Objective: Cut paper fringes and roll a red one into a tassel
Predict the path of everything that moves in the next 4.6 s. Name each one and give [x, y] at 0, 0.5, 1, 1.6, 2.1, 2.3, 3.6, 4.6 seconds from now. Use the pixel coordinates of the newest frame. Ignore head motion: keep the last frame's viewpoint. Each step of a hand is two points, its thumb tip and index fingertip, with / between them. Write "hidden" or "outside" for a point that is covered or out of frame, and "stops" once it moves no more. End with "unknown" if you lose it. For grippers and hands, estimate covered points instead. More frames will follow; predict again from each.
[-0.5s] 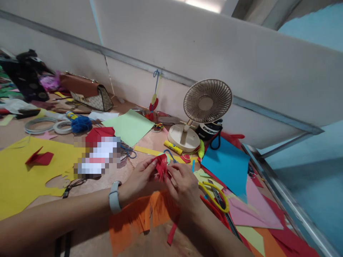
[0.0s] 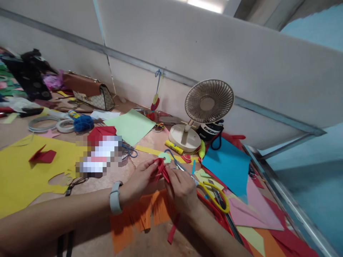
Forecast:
small red fringed paper: [163, 169] [173, 164] [168, 164] [167, 163] [166, 164] [169, 162] [168, 163] [164, 162]
scissors with red and yellow handles: [206, 191] [206, 191] [206, 191] [206, 191] [206, 191] [206, 191] [206, 191] [197, 188]
left hand: [162, 161]/[164, 160] [163, 162]/[164, 165] [164, 162]/[161, 162] [162, 161]/[160, 160] [161, 159]/[160, 159] [163, 162]/[164, 163] [165, 169]/[165, 170] [162, 164]/[161, 167]
right hand: [167, 176]/[165, 166] [168, 175]/[168, 180] [174, 170]/[169, 167] [174, 167]/[170, 174] [171, 170]/[166, 174] [173, 167]/[170, 173] [171, 167]/[170, 171] [208, 203]/[208, 198]

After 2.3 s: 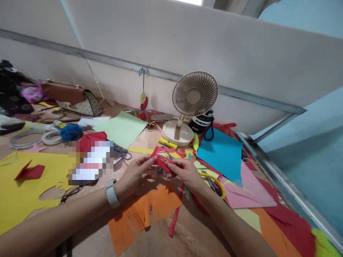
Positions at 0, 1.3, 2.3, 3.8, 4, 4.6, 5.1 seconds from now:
small red fringed paper: [162, 159] [161, 160] [157, 160] [156, 154] [156, 155] [159, 154] [159, 155]
scissors with red and yellow handles: [209, 186] [209, 186] [194, 180] [187, 192] [185, 192] [188, 194] [189, 196]
left hand: [155, 159]/[157, 160] [158, 166]/[160, 168] [155, 161]/[154, 165] [154, 156]/[153, 159] [155, 156]/[154, 159] [158, 158]/[160, 159] [156, 160]/[159, 161]
right hand: [165, 164]/[164, 169] [164, 164]/[164, 167] [205, 193]/[204, 187] [189, 206]/[182, 193] [185, 207]/[179, 195] [187, 214]/[189, 201] [185, 208]/[190, 204]

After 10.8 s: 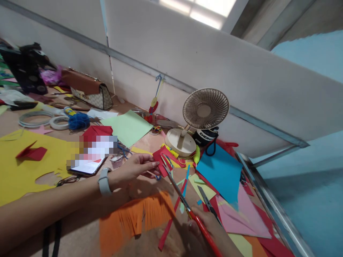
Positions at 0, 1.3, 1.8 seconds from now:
small red fringed paper: [163, 161] [164, 168] [165, 169]
right hand: [187, 220]/[193, 229] [192, 230]/[187, 220] [187, 225]/[189, 232]

